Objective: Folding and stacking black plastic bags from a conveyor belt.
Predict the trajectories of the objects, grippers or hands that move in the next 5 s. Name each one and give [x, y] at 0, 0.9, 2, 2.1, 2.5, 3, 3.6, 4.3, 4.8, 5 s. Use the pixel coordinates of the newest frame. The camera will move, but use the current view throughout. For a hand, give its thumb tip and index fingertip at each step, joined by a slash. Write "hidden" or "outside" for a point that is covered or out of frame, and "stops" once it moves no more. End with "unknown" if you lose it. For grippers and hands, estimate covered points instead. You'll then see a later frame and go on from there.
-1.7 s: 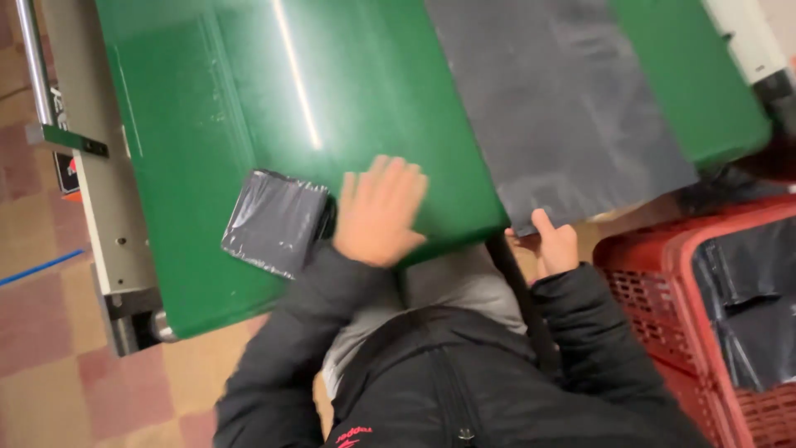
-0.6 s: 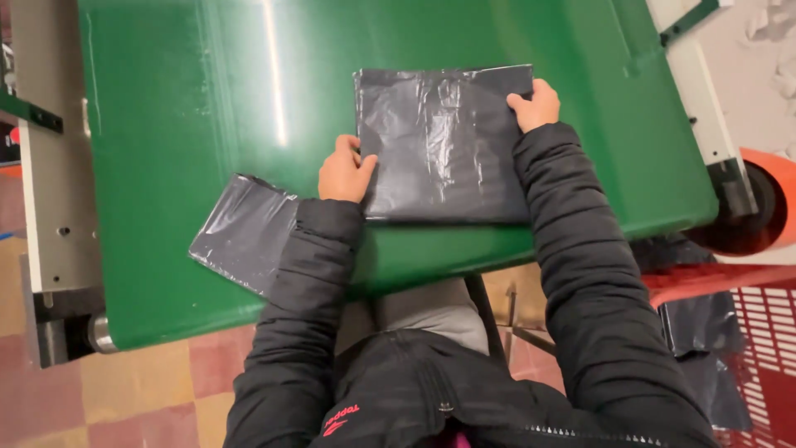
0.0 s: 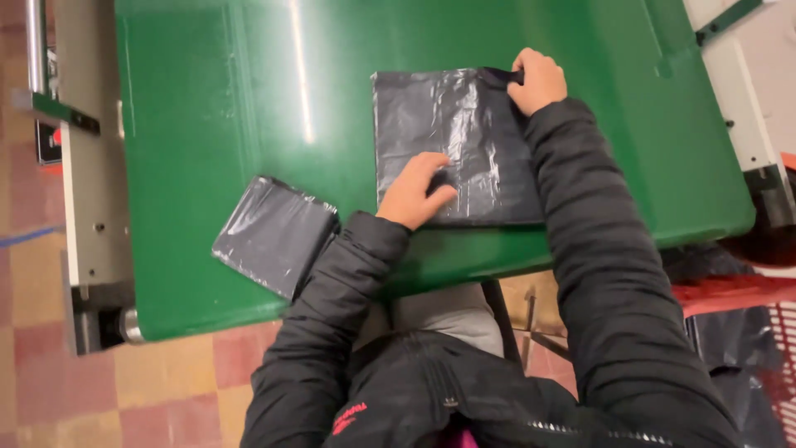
black plastic bag: [456, 147] [469, 193] [534, 230] [522, 243] [251, 191] [267, 204] [650, 330] [705, 421] hidden hidden
left hand: [440, 182]/[440, 158] [399, 233]/[402, 219] [509, 213]/[494, 202] [481, 245]/[466, 232] [213, 161]/[190, 156] [258, 173]/[231, 157] [450, 342]/[446, 329] [386, 303]/[377, 293] [398, 308]/[385, 317] [386, 326]/[365, 328]
right hand: [510, 86]/[517, 70] [522, 243]/[515, 227] [546, 241]/[564, 225] [529, 239]/[562, 214] [283, 198]/[295, 167] [282, 222]/[299, 172] [702, 385]/[721, 372] outside [718, 341]/[745, 321] [446, 309]/[453, 262]

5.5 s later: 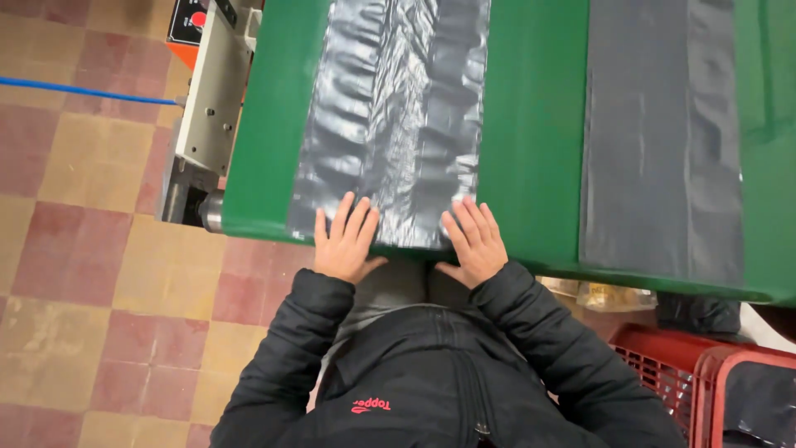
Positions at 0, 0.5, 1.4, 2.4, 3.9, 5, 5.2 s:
black plastic bag: [398, 115] [422, 145] [420, 111] [396, 141] [373, 167] [346, 145] [346, 145]
black plastic bag: [662, 134] [662, 134] [662, 134] [662, 134] [662, 134] [541, 147] [517, 139]
left hand: [382, 262]/[376, 211] [317, 275]/[318, 260] [354, 154]/[338, 137] [291, 91]/[346, 104] [344, 145]/[321, 154] [466, 129]/[468, 118] [456, 116]/[447, 112]
right hand: [440, 264]/[446, 213] [489, 288]/[478, 279] [473, 51]/[479, 43] [457, 166]/[449, 162] [494, 259]/[479, 247] [628, 176]/[640, 159] [593, 102]/[603, 101]

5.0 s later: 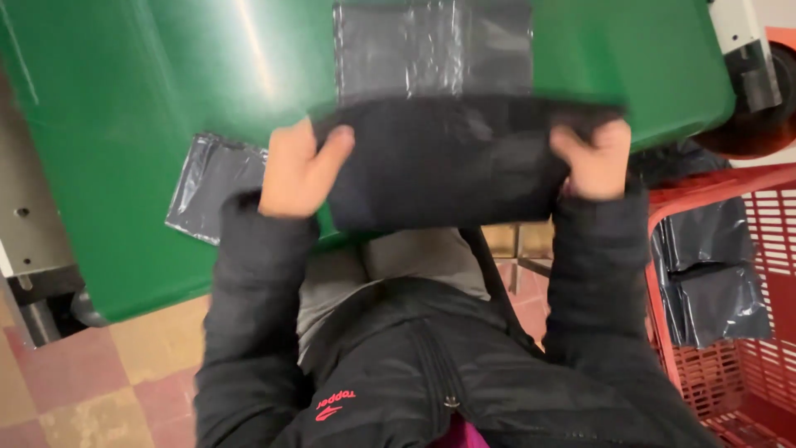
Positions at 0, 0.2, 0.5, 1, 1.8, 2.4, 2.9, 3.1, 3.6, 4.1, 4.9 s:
black plastic bag: [448, 131] [432, 112] [428, 114] [436, 115] [430, 132] [465, 147] [491, 141] [501, 145] [273, 159] [252, 164] [724, 285]
left hand: [351, 140]/[351, 124] [350, 108]/[340, 104] [341, 104]/[326, 104] [383, 118]/[364, 98] [369, 179]/[338, 144] [428, 112]/[431, 148] [462, 112]/[441, 112] [469, 119]/[453, 111] [206, 150]/[187, 139] [232, 138]/[201, 137] [395, 228]/[386, 208]
right hand: [555, 132]/[564, 111] [504, 41]/[515, 37] [492, 39]/[510, 34] [471, 44]/[482, 15] [505, 157]/[493, 149] [465, 201]/[459, 195] [507, 164]/[499, 144] [505, 173]/[512, 169] [294, 172]/[296, 143] [265, 174]/[266, 136] [782, 317]/outside

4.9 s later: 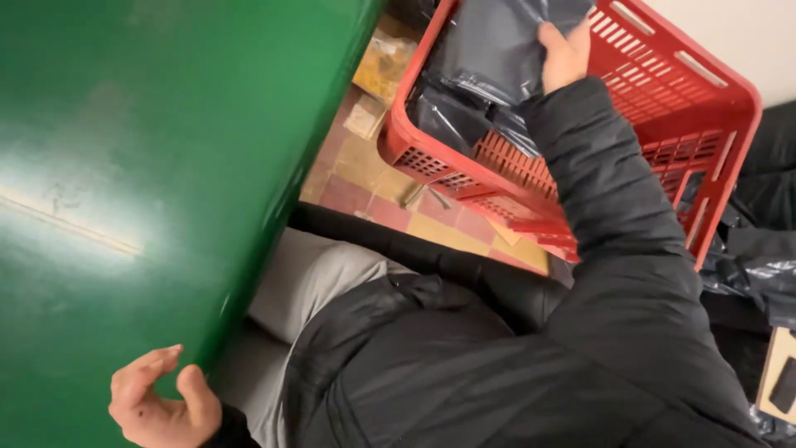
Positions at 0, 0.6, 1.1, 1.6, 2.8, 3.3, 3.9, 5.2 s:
black plastic bag: [507, 44] [484, 64] hidden hidden hidden hidden hidden hidden
black plastic bag: hidden hidden outside outside [61, 422] [106, 344] [86, 372] outside
left hand: [196, 365]/[159, 372] [213, 348]/[203, 351] [248, 379]/[230, 388] [280, 383]/[207, 385] outside [2, 430]/[5, 429] [71, 398]/[43, 394] [158, 447]/[170, 436]
right hand: [542, 30]/[560, 6] [501, 54]/[531, 7] [444, 63]/[430, 14] [384, 146]/[337, 102] [170, 303]/[145, 302] [99, 228]/[89, 212] [73, 265]/[52, 254] [223, 419]/[189, 429]

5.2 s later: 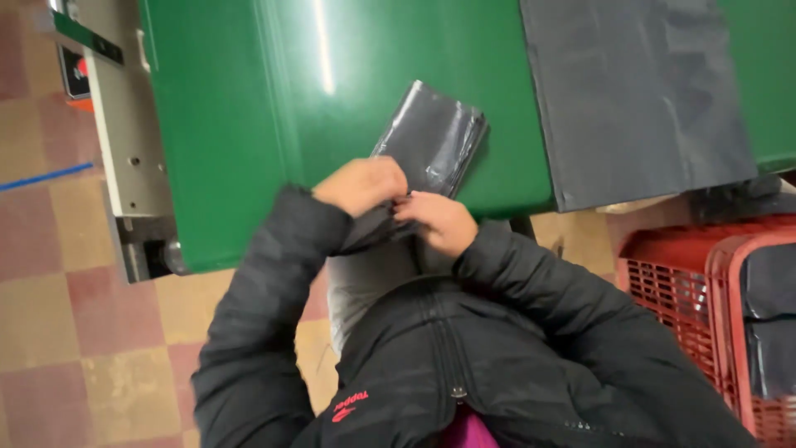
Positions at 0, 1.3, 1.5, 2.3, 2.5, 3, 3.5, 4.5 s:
black plastic bag: [420, 156] [339, 137] stops
black plastic bag: [634, 90] [595, 74] [554, 89] [481, 95] [485, 93] [492, 89] [500, 118] [566, 135]
left hand: [390, 187]/[395, 191] [548, 177]/[569, 160] [488, 193]/[508, 171] [401, 68]/[387, 72] [406, 65]/[390, 64] [449, 84]/[470, 83] [392, 72]/[399, 68] [532, 78]/[524, 124]
right hand: [418, 224]/[401, 203] [603, 215]/[611, 203] [634, 210]/[662, 185] [571, 15]/[578, 3] [562, 17]/outside [557, 19]/[568, 4] [566, 162]/[562, 154] [571, 179]/[563, 165]

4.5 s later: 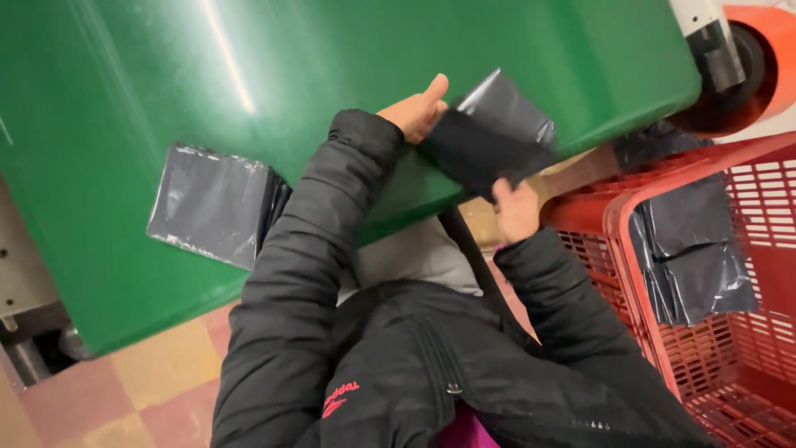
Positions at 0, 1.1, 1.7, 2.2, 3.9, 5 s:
black plastic bag: [489, 134] [224, 147] [254, 160] [491, 159] hidden hidden
black plastic bag: hidden hidden hidden hidden [231, 140] [319, 138]
left hand: [447, 80]/[447, 126] [174, 131]/[155, 127] [243, 130]/[215, 120] [421, 181]/[411, 143] [353, 266]/[329, 216] [285, 296]/[291, 272]
right hand: [498, 178]/[490, 164] [248, 164]/[252, 136] [274, 179]/[298, 124] [535, 200]/[546, 179] unknown

